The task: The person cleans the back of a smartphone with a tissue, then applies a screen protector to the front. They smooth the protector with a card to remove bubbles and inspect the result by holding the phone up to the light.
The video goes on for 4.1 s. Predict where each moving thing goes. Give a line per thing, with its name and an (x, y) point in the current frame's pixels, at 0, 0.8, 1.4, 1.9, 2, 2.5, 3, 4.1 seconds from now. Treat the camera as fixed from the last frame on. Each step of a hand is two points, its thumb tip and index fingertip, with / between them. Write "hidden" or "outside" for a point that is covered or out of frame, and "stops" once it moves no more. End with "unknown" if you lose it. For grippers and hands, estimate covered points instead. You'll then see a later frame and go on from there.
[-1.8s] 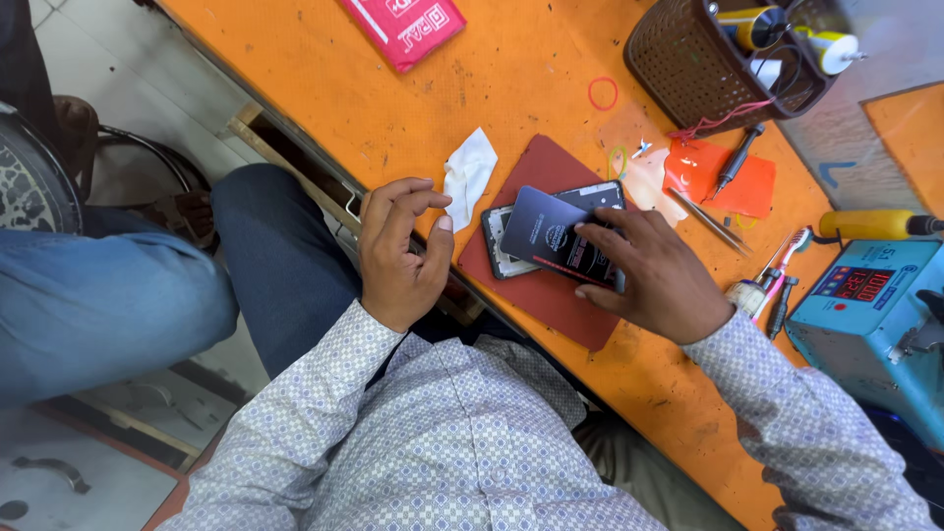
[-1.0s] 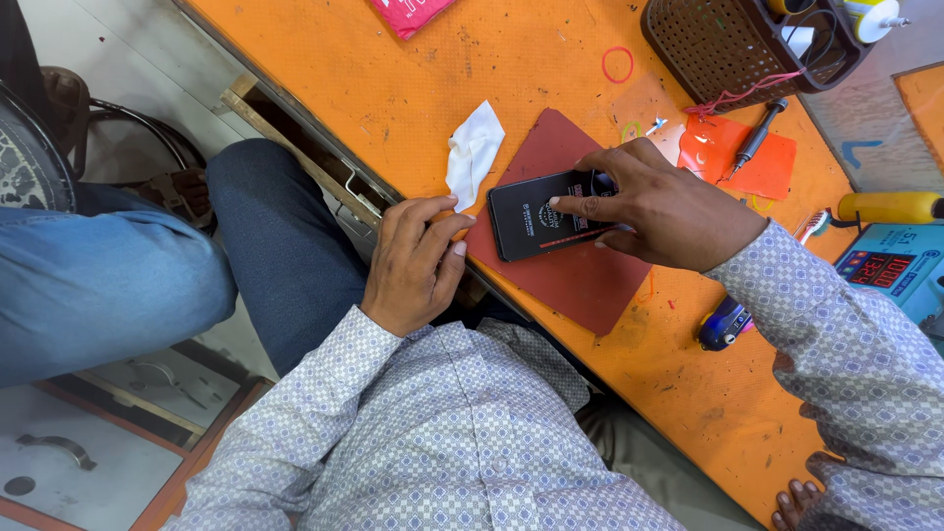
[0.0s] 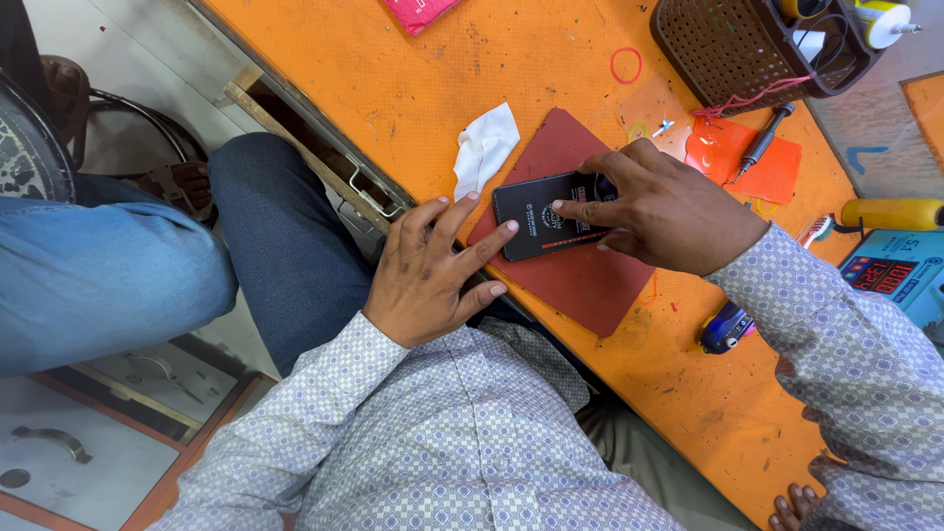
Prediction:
black smartphone body: (559, 215) (559, 215) (590, 218) (595, 227) (607, 236) (623, 291) (621, 278) (661, 242)
black screen panel with printed protector: (559, 214) (568, 211) (600, 214) (611, 223) (626, 232) (668, 295) (662, 283) (697, 248)
left hand: (506, 290)/(511, 231) (506, 284)/(510, 227) (514, 288)/(524, 236) (513, 299)/(529, 244) (529, 295)/(536, 229) (628, 294)/(645, 269) (643, 287)/(659, 259) (677, 262)/(676, 235)
right hand: (610, 252)/(562, 210) (655, 198)/(671, 156) (662, 218)/(649, 207) (661, 233)/(648, 222) (667, 239)/(659, 230) (685, 319)/(698, 279) outside (793, 260)/(795, 245)

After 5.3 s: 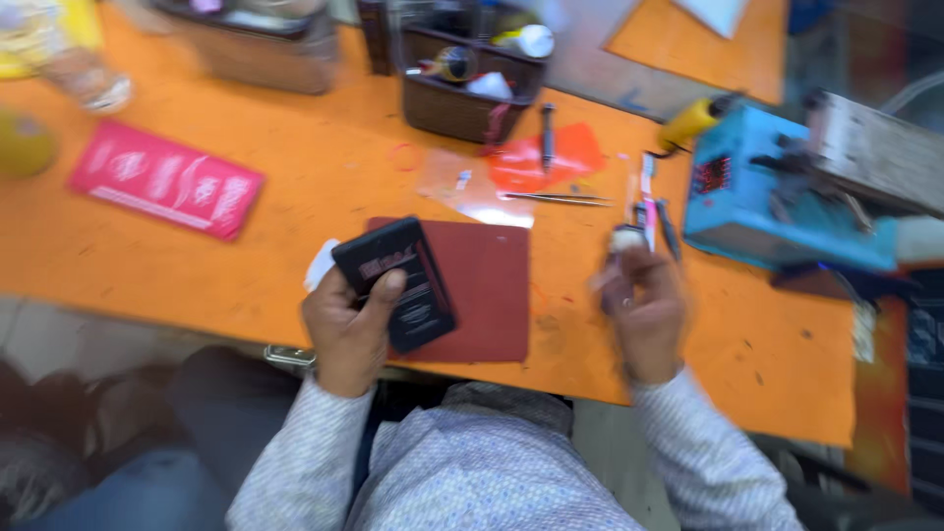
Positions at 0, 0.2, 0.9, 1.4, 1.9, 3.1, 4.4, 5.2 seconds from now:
black smartphone body: (395, 286) (406, 289) (244, 249) (199, 279) (215, 278) (287, 316) hidden (455, 287)
black screen panel with printed protector: (395, 286) (406, 289) (246, 250) (203, 281) (216, 279) (289, 319) hidden hidden
white tissue: (320, 265) (320, 265) (320, 265) (276, 172) outside outside (439, 297) (498, 280)
left hand: (398, 281)/(390, 262) (392, 285)/(387, 261) (239, 269)/(225, 254) (194, 292)/(186, 288) (226, 287)/(203, 275) (298, 323)/(285, 307) (465, 292)/(456, 272) (462, 298)/(459, 284)
right hand: (610, 272)/(624, 252) (459, 322)/(473, 262) (339, 223)/(313, 195) (274, 180)/(282, 179) outside outside (464, 298)/(457, 274) (490, 281)/(480, 267)

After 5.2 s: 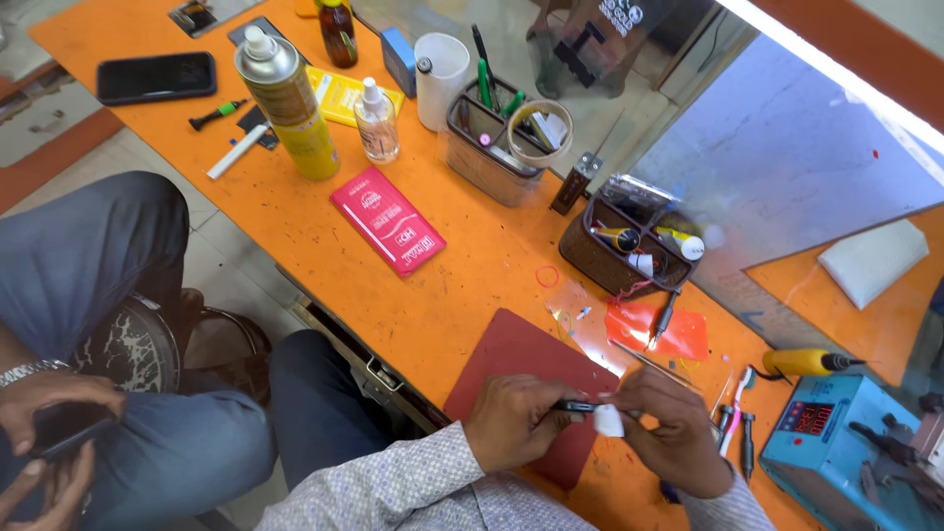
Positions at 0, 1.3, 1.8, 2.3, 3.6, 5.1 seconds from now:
black smartphone body: (572, 407) (544, 399) (511, 401) (499, 401) (492, 377) (504, 366)
white tissue: (608, 420) (587, 401) (549, 389) (536, 394) (543, 362) (535, 370)
left hand: (574, 420)/(577, 406) (547, 408)/(552, 393) (502, 418)/(502, 404) (490, 421)/(492, 403) (470, 398)/(467, 388) (521, 381)/(522, 365)
right hand: (600, 417)/(599, 402) (587, 393)/(587, 380) (537, 380)/(529, 368) (532, 388)/(523, 379) (541, 357)/(536, 358) (543, 365)/(545, 349)

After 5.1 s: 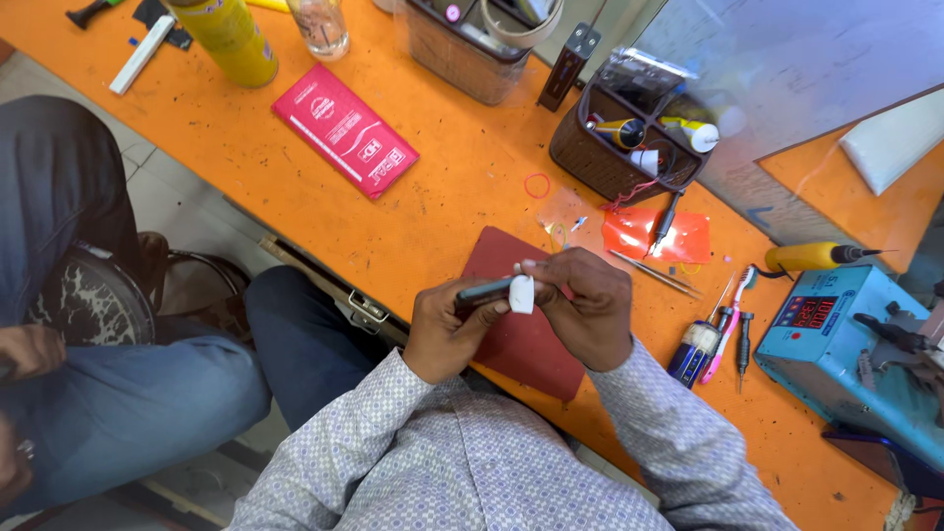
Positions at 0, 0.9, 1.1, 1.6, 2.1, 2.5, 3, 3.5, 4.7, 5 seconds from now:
black smartphone body: (487, 292) (440, 287) (426, 280) (421, 261) (403, 223) (492, 262) (503, 263) (454, 243) (434, 269) (439, 275)
black screen panel with printed protector: (487, 296) (440, 288) (426, 280) (421, 261) (403, 223) (492, 262) (502, 266) (454, 244) (434, 269) (439, 276)
white tissue: (521, 294) (493, 302) (489, 300) (483, 284) (486, 232) (551, 194) (533, 249) (489, 253) (547, 265) (547, 265)
left hand: (506, 306)/(507, 289) (449, 289)/(454, 282) (431, 274)/(436, 266) (414, 245)/(414, 231) (385, 208)/(381, 196) (460, 280)/(465, 248) (514, 269)/(510, 255) (456, 238)/(455, 229) (431, 267)/(432, 259) (450, 277)/(449, 274)
right hand: (530, 288)/(530, 271) (490, 292)/(484, 285) (496, 295)/(491, 290) (481, 277)/(478, 281) (492, 224)/(481, 227) (553, 192)/(546, 193) (543, 244)/(545, 227) (491, 256)/(489, 255) (506, 297)/(503, 286) (502, 298)/(511, 287)

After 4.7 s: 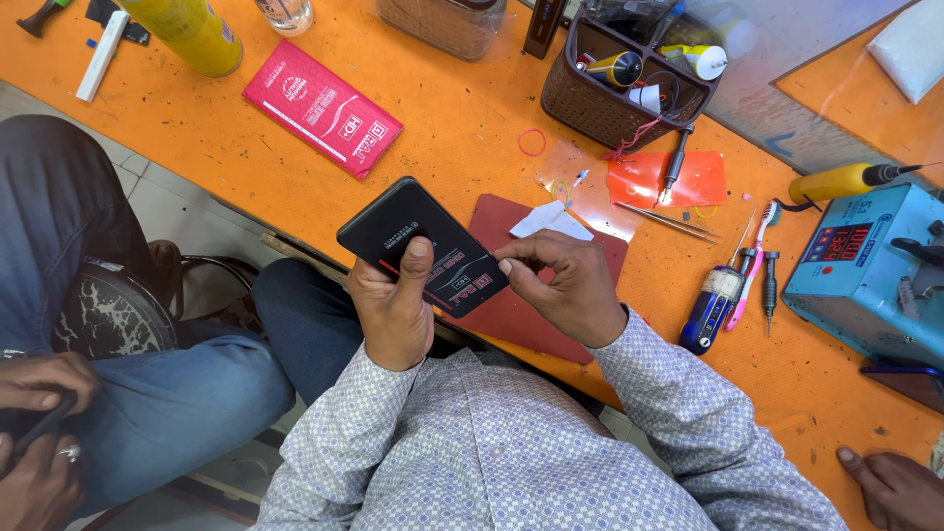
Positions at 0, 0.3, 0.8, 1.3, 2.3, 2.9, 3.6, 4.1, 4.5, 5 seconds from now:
black smartphone body: (423, 248) (430, 253) (455, 263) (433, 251) (446, 260) (477, 258) (503, 268) (498, 276) stops
black screen panel with printed protector: (423, 248) (430, 255) (458, 268) (433, 252) (446, 260) (477, 258) (503, 268) (498, 276) stops
razor blade: hidden hidden hidden hidden hidden (918, 309) (585, 325) (539, 335) (540, 340) (543, 348)
left hand: (419, 246)/(421, 238) (441, 254)/(442, 251) (473, 268)/(465, 255) (438, 249)/(444, 254) (439, 249)/(439, 236) (465, 236)/(470, 227) (494, 237)/(502, 235) (493, 247)/(500, 244) stops
right hand: (506, 268)/(503, 256) (504, 269)/(511, 257) (499, 268)/(503, 268) (504, 267)/(500, 251) (503, 294)/(518, 283) (898, 322)/(916, 326) (615, 330)/(599, 331) (567, 328)/(561, 336) (565, 333)/(562, 339) (566, 339)/(563, 345)

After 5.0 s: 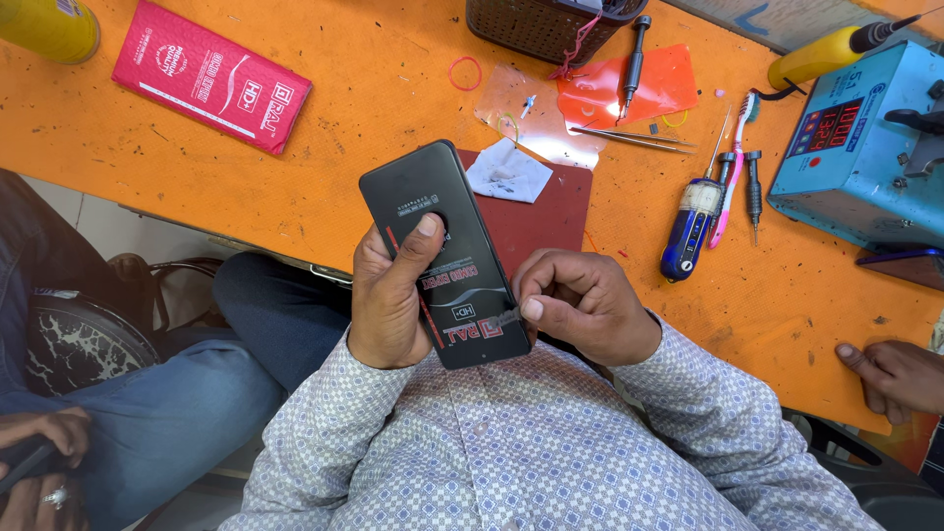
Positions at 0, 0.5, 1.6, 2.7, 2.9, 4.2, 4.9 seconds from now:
black smartphone body: (445, 255) (445, 250) (411, 271) (271, 194) (261, 185) (387, 302) (418, 258)
black screen panel with printed protector: (445, 255) (445, 250) (411, 271) (271, 194) (261, 185) (387, 302) (418, 258)
razor blade: (509, 316) (910, 184) hidden hidden hidden hidden hidden
red rubber band: (466, 74) (466, 74) hidden (409, 267) (434, 298) (405, 305) (412, 277)
left hand: (429, 221)/(442, 215) (438, 233)/(441, 213) (394, 239)/(408, 232) (198, 167)/(207, 156) (186, 157)/(198, 149) (389, 254)/(389, 230) (408, 238)/(414, 210)
right hand: (531, 302)/(531, 308) (921, 202)/(907, 226) (458, 92)/(464, 89) (420, 290)/(430, 279) (501, 335)/(494, 337) (381, 200)/(400, 205) (682, 133)/(689, 120)

